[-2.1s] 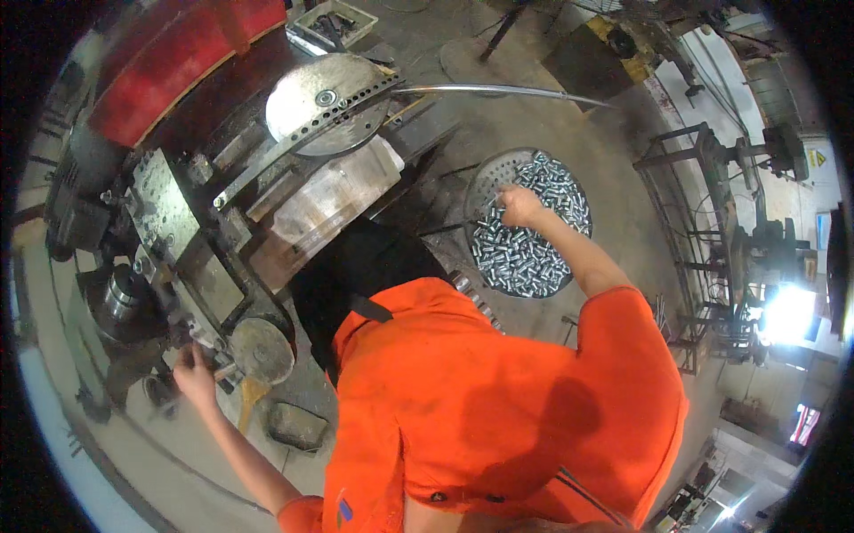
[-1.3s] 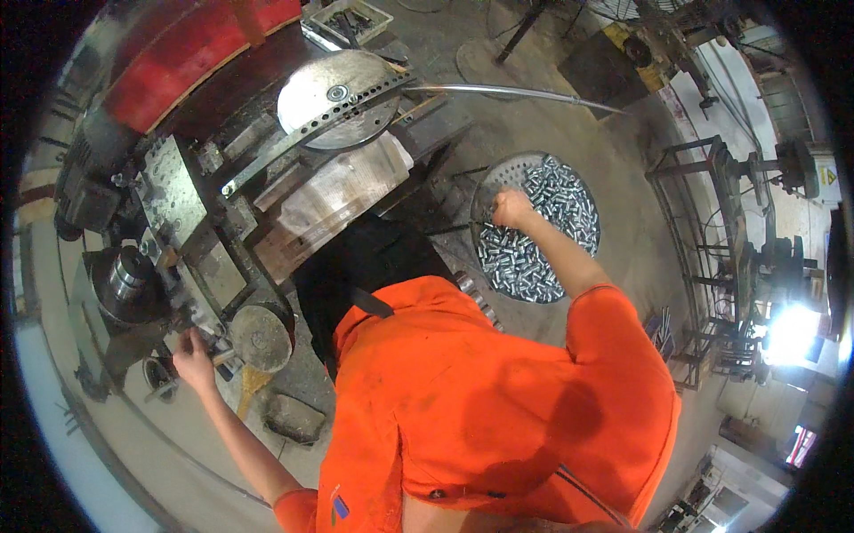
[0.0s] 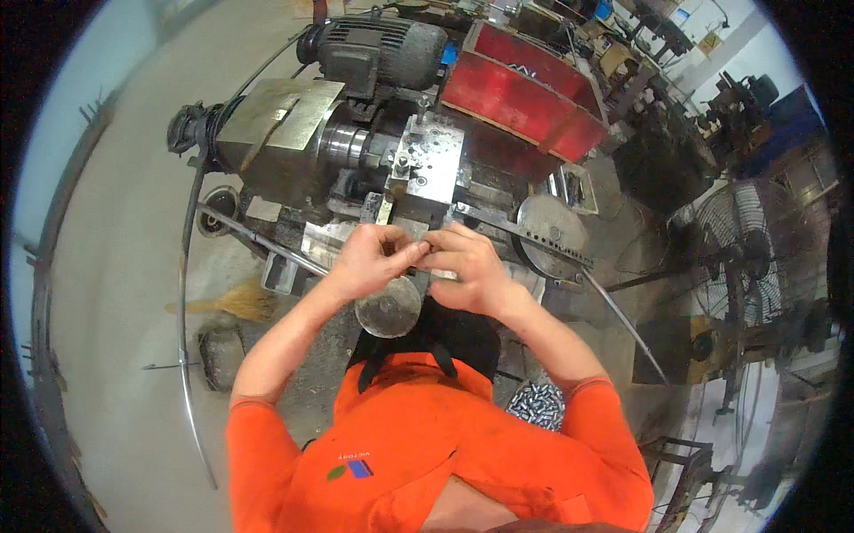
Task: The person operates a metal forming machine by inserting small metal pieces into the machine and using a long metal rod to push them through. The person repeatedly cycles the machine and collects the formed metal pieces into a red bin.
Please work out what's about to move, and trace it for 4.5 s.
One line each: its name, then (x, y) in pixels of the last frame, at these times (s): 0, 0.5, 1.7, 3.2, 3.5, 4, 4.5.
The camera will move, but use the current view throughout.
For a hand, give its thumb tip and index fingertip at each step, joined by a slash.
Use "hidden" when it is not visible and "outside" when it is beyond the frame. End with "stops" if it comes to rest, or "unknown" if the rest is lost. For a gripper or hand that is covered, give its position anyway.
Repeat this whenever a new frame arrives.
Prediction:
steel lever with large disc and perforated link: (624, 324) (624, 324) (624, 324) (545, 345) (572, 338) (624, 315) (627, 319)
small shiny metal piece: (419, 248) (373, 154) (380, 153) stops
left hand: (419, 250)/(410, 256) (169, 302)/(160, 284) (190, 267)/(184, 264) (232, 219)/(231, 223) (233, 220)/(236, 229) (243, 250)/(239, 255) (273, 282)/(262, 276)
right hand: (439, 287)/(424, 263) (385, 169)/(376, 164) (444, 192)/(428, 164) (529, 398)/(525, 385) (575, 382)/(585, 367) (619, 318)/(640, 304) (619, 321)/(636, 310)

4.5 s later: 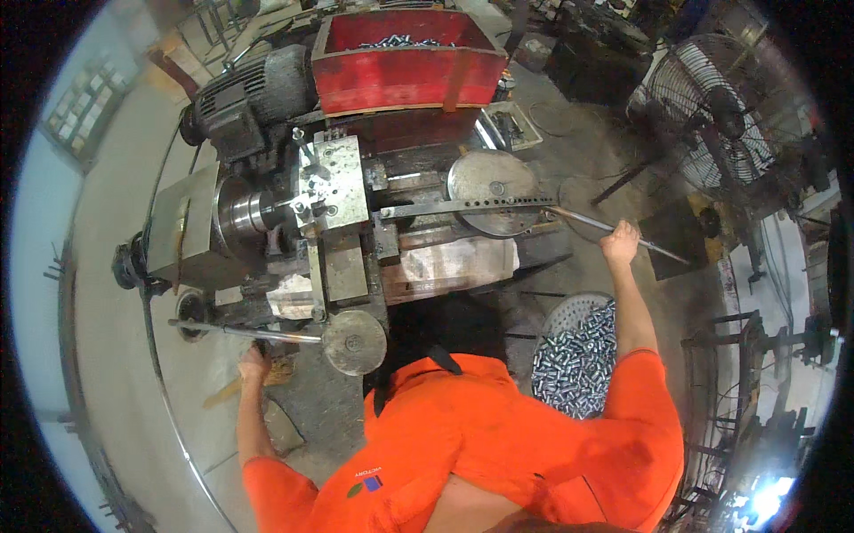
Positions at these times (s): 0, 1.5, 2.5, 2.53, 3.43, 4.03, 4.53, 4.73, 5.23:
long curved metal lever rod: (163, 393) (188, 386) (179, 376) (179, 376) (179, 376) (179, 376) (205, 427) (204, 418) (163, 411)
small shiny metal piece: (283, 204) (330, 83) hidden hidden hidden hidden hidden hidden hidden
small shiny metal piece: hidden hidden hidden hidden (412, 289) (359, 297) (276, 206) (274, 209) (284, 207)
left hand: (271, 350)/(260, 350) (218, 421)/(211, 429) (276, 305)/(273, 306) (276, 305)/(272, 305) (378, 277)/(395, 293) (346, 291)/(347, 300) (210, 435)/(198, 429) (226, 433)/(217, 437) (169, 439)/(163, 435)
right hand: (610, 239)/(622, 220) (346, 117)/(343, 102) (570, 344)/(571, 340) (570, 347)/(571, 342) (452, 327)/(423, 301) (393, 316)/(372, 303) (298, 215)/(291, 210) (294, 218)/(283, 214) (303, 217)/(293, 209)

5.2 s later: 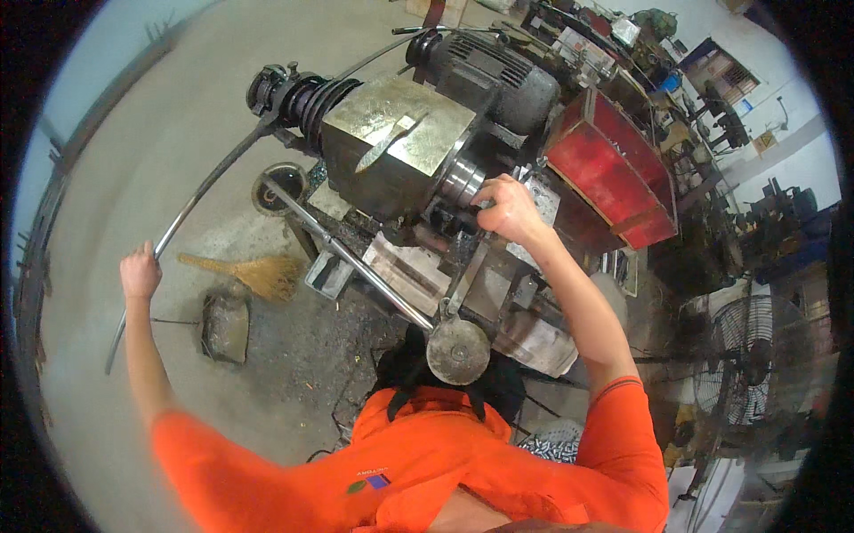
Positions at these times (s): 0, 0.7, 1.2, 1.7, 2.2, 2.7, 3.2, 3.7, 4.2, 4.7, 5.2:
long curved metal lever rod: (171, 233) (186, 244) (186, 244) (186, 244) (186, 244) (186, 244) (186, 244) (198, 233) (227, 269) (259, 222) (259, 222)
steel lever with large disc and perforated link: (646, 409) (646, 409) (614, 408) (570, 409) (599, 404) (637, 404) stops
short steel lever with small disc: (347, 253) (347, 253) (341, 252) (329, 248) (333, 251) (343, 254) stops
left hand: (151, 261)/(149, 252) (297, 266)/(296, 257) (282, 207)/(278, 214) (297, 204)/(295, 213) (304, 206)/(302, 219) (305, 261)/(291, 254) (319, 279)/(303, 272) (214, 220)/(209, 212) (230, 296)/(214, 308) (277, 262)/(264, 241) (374, 237)/(362, 234)
right hand: (485, 217)/(478, 203) (614, 364)/(619, 346) (608, 425)/(616, 421) (532, 451)/(531, 438) (590, 438)/(602, 428) (582, 415)/(608, 402) (589, 399)/(598, 381) (512, 220)/(508, 204) (474, 210)/(479, 203) (655, 219)/(668, 188) (566, 436)/(569, 428)

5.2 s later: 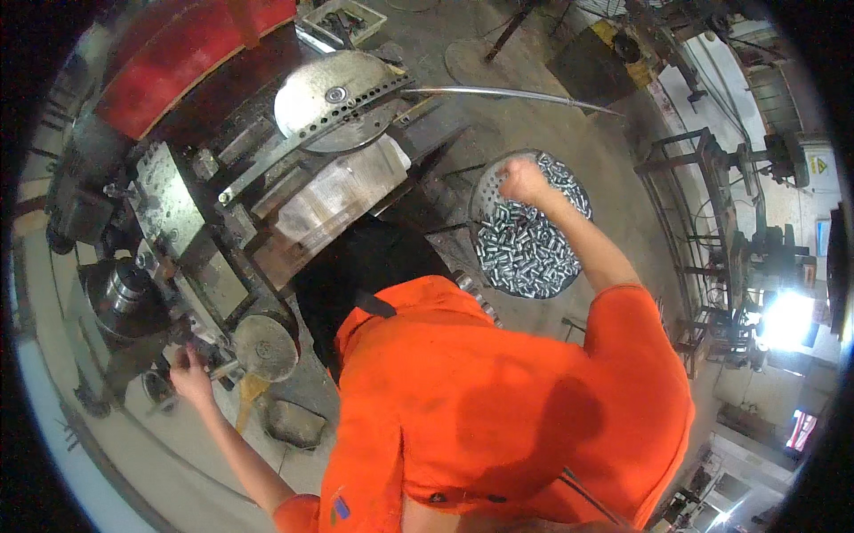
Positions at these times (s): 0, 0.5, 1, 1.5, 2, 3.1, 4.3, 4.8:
long curved metal lever rod: (167, 450) (167, 450) (167, 450) (167, 450) (167, 450) (203, 485) (201, 492) (201, 492)
steel lever with large disc and perforated link: (514, 93) (514, 93) (514, 93) (514, 93) (514, 93) hidden (501, 122) (454, 191)
small shiny metal piece: hidden hidden (454, 166) (242, 303) (193, 323) (145, 255) stops
left hand: (188, 343)/(189, 346) (185, 346)/(188, 349) (183, 347)/(185, 342) (236, 301)/(252, 299) (198, 342)/(193, 326) (230, 501)/(223, 502) (175, 406)/(181, 402) (169, 383)/(174, 381)
right hand: (503, 188)/(499, 175) (511, 225)/(502, 208) (469, 208)/(451, 177) (301, 321)/(258, 319) (228, 313)/(198, 315) (164, 262)/(154, 258) (534, 153)/(538, 134) (490, 254)/(482, 246)

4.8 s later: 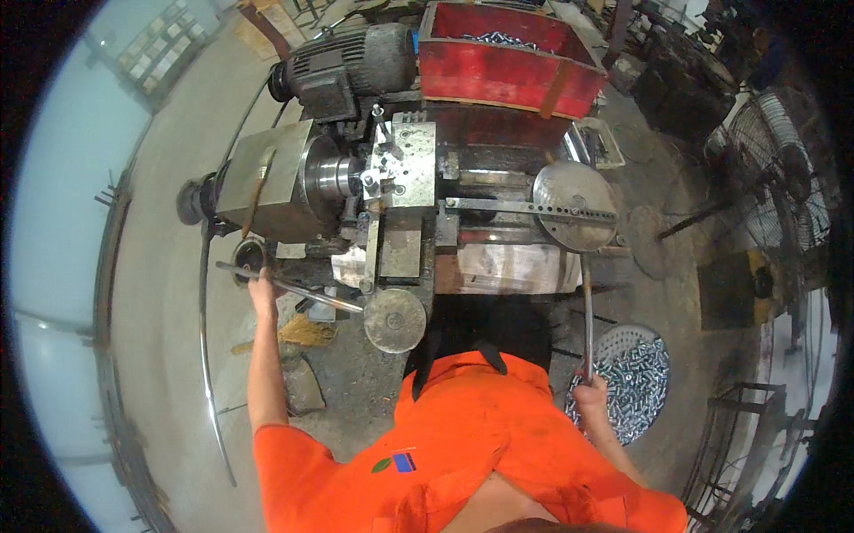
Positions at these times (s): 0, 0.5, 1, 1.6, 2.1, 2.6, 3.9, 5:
long curved metal lever rod: (204, 346) (204, 346) (204, 346) (204, 346) (200, 318) (227, 319) (463, 314) (463, 314)
steel lever with large disc and perforated link: (588, 326) (631, 307) (675, 288) stops
left hand: (264, 263)/(268, 266) (269, 263)/(276, 269) (294, 300)/(285, 300) (320, 309)/(309, 311) (208, 310)/(204, 308) (243, 349)/(232, 357) (459, 508)/(506, 499) (460, 268)/(456, 282)
right hand: (577, 390)/(575, 380) (645, 352)/(653, 341) (625, 315)/(646, 288) (591, 306)/(591, 285) (372, 188)/(364, 178) (376, 180)/(378, 168) (609, 361)/(615, 360) (456, 323)/(460, 312)

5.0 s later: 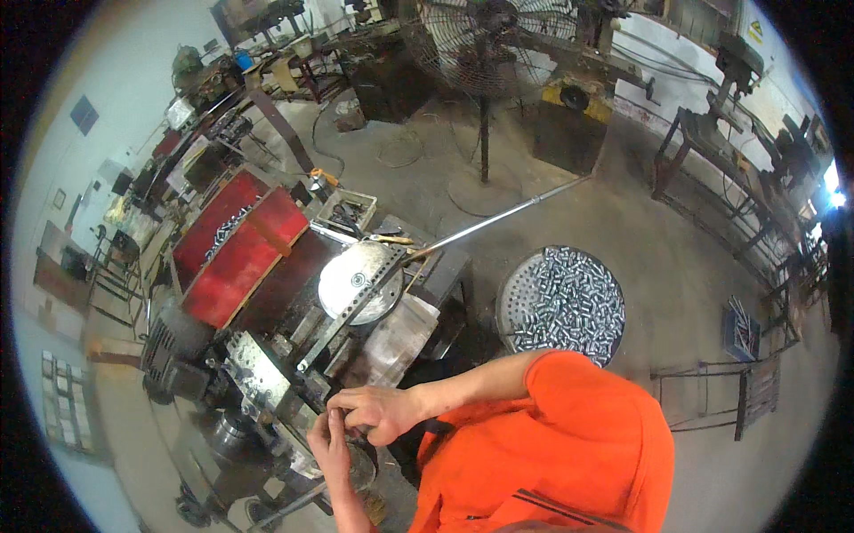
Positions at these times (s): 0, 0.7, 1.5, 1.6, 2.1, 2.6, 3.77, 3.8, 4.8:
long curved metal lever rod: (272, 466) (272, 466) outside outside outside outside stops
steel lever with large disc and perforated link: (504, 215) (504, 215) (504, 215) (504, 215) (504, 215) (504, 215) (469, 316) (470, 311) (489, 214)
short steel lever with small disc: (284, 512) (284, 512) (284, 512) (284, 512) (284, 512) (284, 512) (299, 509) (300, 511) (314, 505)
small shiny metal piece: (339, 416) (289, 443) (240, 417) stops
left hand: (332, 409)/(346, 415) (286, 449)/(297, 451) outside outside outside (332, 513)/(325, 512) (273, 512)/(281, 512) (275, 514)/(283, 514) (338, 495)/(339, 504)
right hand: (372, 437)/(365, 430) (324, 433)/(309, 431) (263, 413)/(255, 412) (263, 413)/(255, 412) (267, 409)/(248, 406) (441, 250)/(425, 236) (523, 345)/(516, 336) (525, 339)/(519, 329) (491, 218)/(488, 203)

